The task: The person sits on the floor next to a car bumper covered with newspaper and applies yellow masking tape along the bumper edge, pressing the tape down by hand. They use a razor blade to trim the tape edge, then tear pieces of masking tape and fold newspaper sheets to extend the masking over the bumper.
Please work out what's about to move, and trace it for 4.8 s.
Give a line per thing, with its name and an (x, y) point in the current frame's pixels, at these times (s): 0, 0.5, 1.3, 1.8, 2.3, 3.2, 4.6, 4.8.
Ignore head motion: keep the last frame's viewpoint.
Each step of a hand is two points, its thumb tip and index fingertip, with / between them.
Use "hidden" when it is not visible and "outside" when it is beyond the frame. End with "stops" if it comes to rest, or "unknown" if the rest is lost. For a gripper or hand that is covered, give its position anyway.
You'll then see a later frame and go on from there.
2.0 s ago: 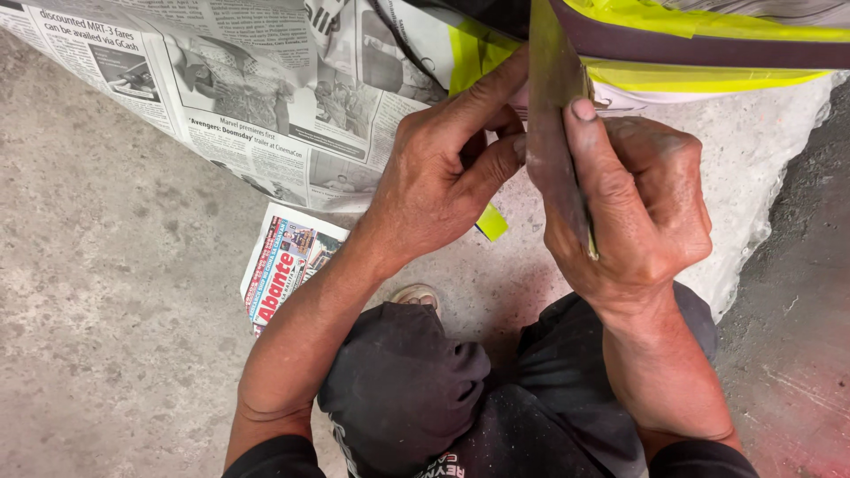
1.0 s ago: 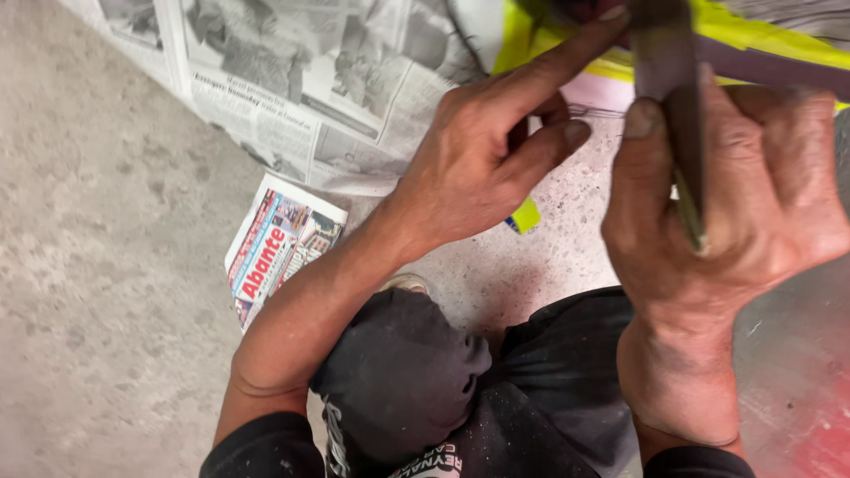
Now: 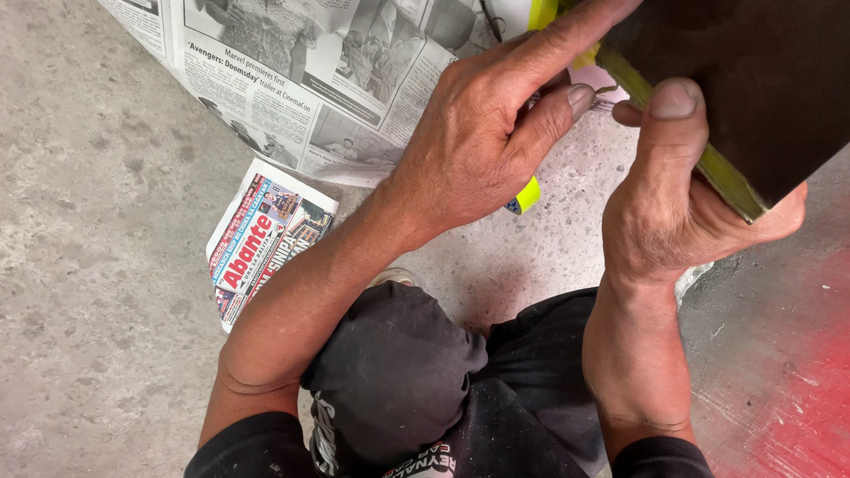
metal scraper blade with yellow edge: (737, 86) (724, 86) (708, 104) (701, 99) (694, 115) (678, 110) (706, 115) (707, 120)
roll of yellow masking tape: (525, 197) (524, 198) (512, 192) (510, 179) (509, 177) hidden hidden hidden
left hand: (567, 105)/(615, 4) (569, 104)/(603, 15) (534, 95)/(586, 29) (528, 74)/(566, 21) (511, 80)/(566, 30) (493, 70)/(588, 13) (508, 88)/(600, 22) (518, 99)/(612, 30)
right hand: (676, 90)/(704, 47) (665, 80)/(672, 60) (629, 113)/(653, 80) (633, 97)/(640, 74) (616, 105)/(626, 86) (602, 89)/(616, 69) (627, 118)/(651, 94) (635, 126)/(667, 98)

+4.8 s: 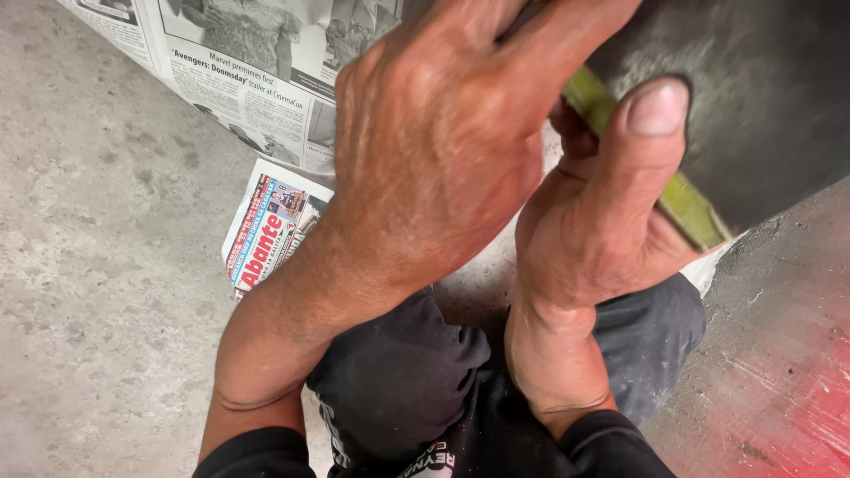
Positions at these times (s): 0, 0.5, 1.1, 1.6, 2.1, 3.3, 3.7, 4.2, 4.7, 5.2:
metal scraper blade with yellow edge: (730, 100) (723, 90) (614, 95) (575, 74) (579, 64) (834, 9) (835, 10) (819, 30) (819, 18) (807, 22)
roll of yellow masking tape: hidden hidden (493, 176) (494, 184) (502, 178) (508, 222) stops
left hand: (506, 88)/(608, 2) (481, 69)/outside (491, 65)/outside (503, 57)/outside (505, 52)/outside (568, 125)/(606, 74) (567, 128)/(605, 77) (565, 127)/(603, 80) (561, 131)/(595, 81) (563, 133)/(596, 79)
right hand: (642, 113)/(682, 74) (639, 85)/(739, 37) (580, 73)/(615, 53) (569, 69)/(632, 22) (573, 71)/(650, 1) (807, 61)/(768, 32) (814, 75)/(782, 53) (799, 79)/(820, 35) (807, 69)/(768, 55) (794, 54)/(759, 32)

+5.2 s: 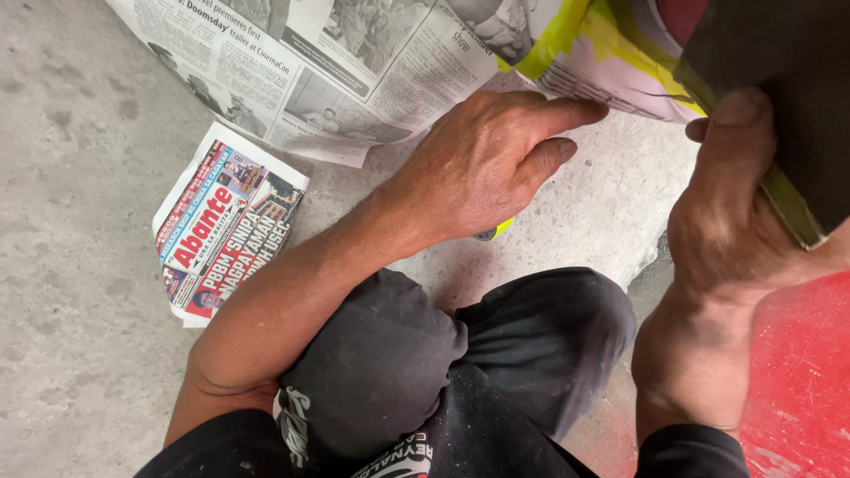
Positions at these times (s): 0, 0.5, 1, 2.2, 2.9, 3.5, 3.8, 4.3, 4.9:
metal scraper blade with yellow edge: (784, 93) (731, 122) (763, 111) (712, 148) (713, 139) (711, 131) (644, 103) (590, 78) (694, 108)
roll of yellow masking tape: (495, 230) (498, 223) (518, 204) hidden hidden (529, 193) (508, 193) (482, 191) (523, 193)
left hand: (566, 150)/(602, 107) (572, 136)/(604, 94) (560, 94)/(626, 22) (509, 65)/(558, 61) (510, 69)/(595, 40) (537, 77)/(615, 29) (534, 87)/outside (491, 101)/(523, 94) (562, 103)/(617, 12)
right hand: (770, 117)/(746, 93) (754, 80)/(791, 60) (702, 121)/(763, 71) (646, 123)/(655, 101) (655, 114)/(655, 98) (661, 107)/(669, 86) (637, 124)/(709, 51) (574, 138)/(683, 57) (682, 139)/(716, 112)

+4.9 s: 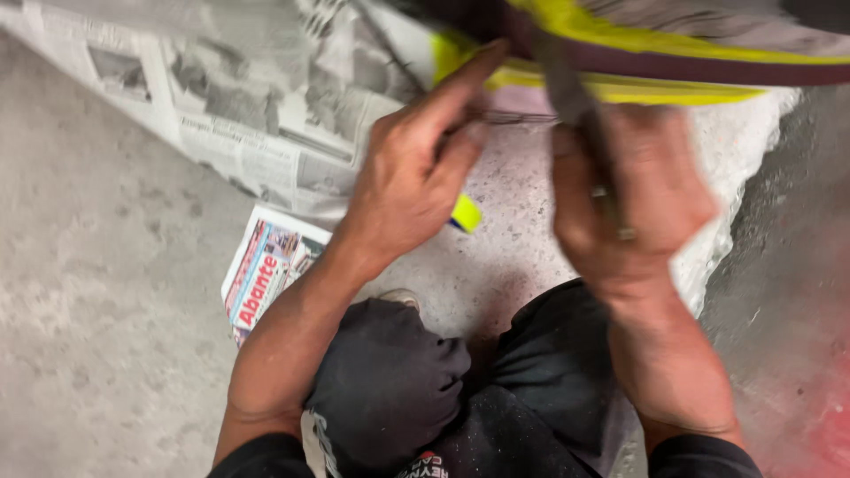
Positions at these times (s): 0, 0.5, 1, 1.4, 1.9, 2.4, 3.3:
metal scraper blade with yellow edge: (578, 106) (631, 76) (631, 81) (635, 80) (624, 86) (547, 101) (716, 142)
roll of yellow masking tape: (464, 214) (470, 244) (471, 244) (470, 244) (471, 244) (443, 186) (366, 117)
left hand: (476, 131)/(490, 49) (511, 164)/(533, 109) (510, 164)/(531, 111) (509, 164)/(527, 111) (504, 163)/(527, 116) (447, 107)/(468, 45) (471, 92)/(552, 15)
right hand: (586, 134)/(592, 106) (613, 110)/(605, 90) (615, 107)/(609, 75) (623, 112)/(609, 93) (630, 121)/(620, 80) (573, 162)/(571, 81) (682, 116)/(710, 98)

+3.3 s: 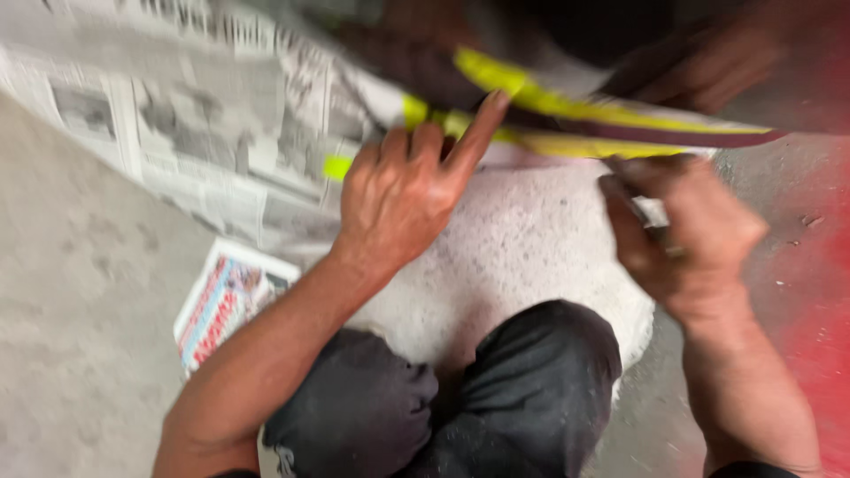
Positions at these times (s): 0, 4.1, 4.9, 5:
metal scraper blade with yellow edge: (637, 199) (615, 184) (592, 251) (574, 272)
roll of yellow masking tape: (339, 169) (306, 187) (347, 172) (366, 173)
left hand: (434, 148)/(502, 92) (419, 152)/(410, 173) (412, 152)/(486, 108) (431, 155)/(498, 108)
right hand: (611, 176)/(630, 165) (679, 229)/(653, 188) (594, 270)/(599, 260) (576, 282)/(581, 275)

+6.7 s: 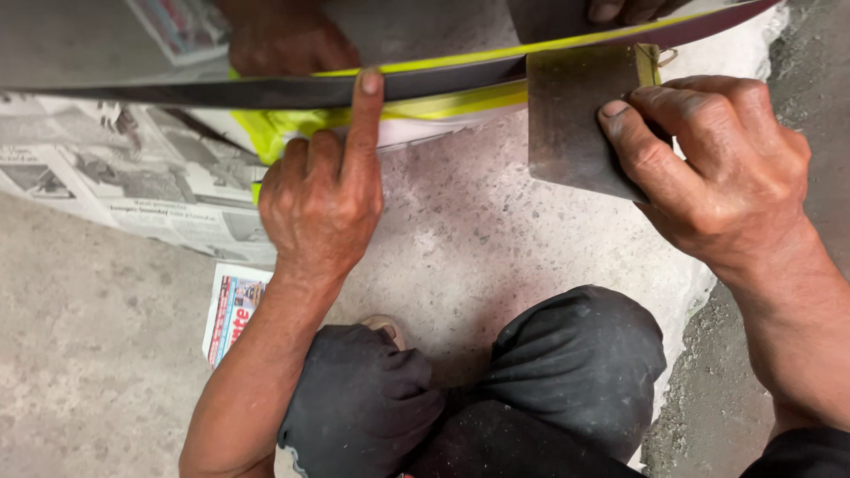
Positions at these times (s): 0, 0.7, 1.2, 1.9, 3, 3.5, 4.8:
metal scraper blade with yellow edge: (588, 119) (696, 87) (737, 71) (631, 113) (785, 99) (521, 299) (672, 284)
roll of yellow masking tape: (258, 193) hidden hidden (333, 170) (357, 168) hidden (627, 180)
left hand: (337, 143)/(365, 78) (337, 141)/(348, 76) (334, 137)/(343, 79) (439, 121)/(484, 57) (469, 140)/(502, 70) (585, 178)/(636, 108) (622, 220)/(674, 188)
right hand: (626, 112)/(610, 105) (744, 89)/(725, 82) (783, 94)/(777, 78) (672, 118)/(659, 109) (770, 142)/(789, 129) (526, 294)/(531, 282) (625, 213)/(637, 206)

